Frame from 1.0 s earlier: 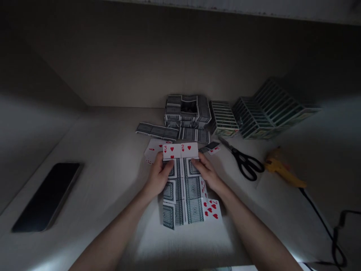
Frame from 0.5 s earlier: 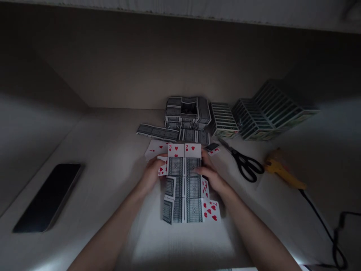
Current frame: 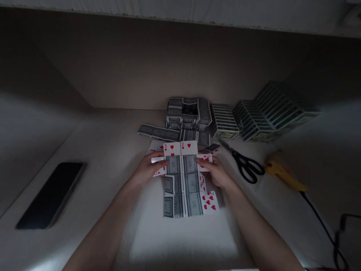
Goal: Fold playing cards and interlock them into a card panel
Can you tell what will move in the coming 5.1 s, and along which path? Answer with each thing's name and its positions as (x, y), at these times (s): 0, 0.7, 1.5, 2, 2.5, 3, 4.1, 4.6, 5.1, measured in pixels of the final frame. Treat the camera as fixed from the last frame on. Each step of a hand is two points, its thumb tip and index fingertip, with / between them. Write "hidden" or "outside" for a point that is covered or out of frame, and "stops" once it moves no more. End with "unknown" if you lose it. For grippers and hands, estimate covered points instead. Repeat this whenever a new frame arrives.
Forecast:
interlocked playing card panel: (183, 181) (185, 194) (188, 160) (187, 151) (186, 158) stops
left hand: (169, 162)/(168, 156) (173, 167)/(173, 163) (164, 154)/(162, 151) (161, 152)/(166, 151) (171, 166)/(181, 165) (171, 167)/(181, 159) (169, 163)/(179, 157) (168, 156)/(177, 153) (170, 160)/(175, 160)
right hand: (199, 161)/(196, 155) (197, 167)/(194, 163) (213, 147)/(198, 151) (202, 162)/(199, 151) (199, 165)/(197, 157) (199, 167)/(194, 159) (198, 165)/(195, 159) (201, 164)/(196, 155) (201, 166)/(198, 159)

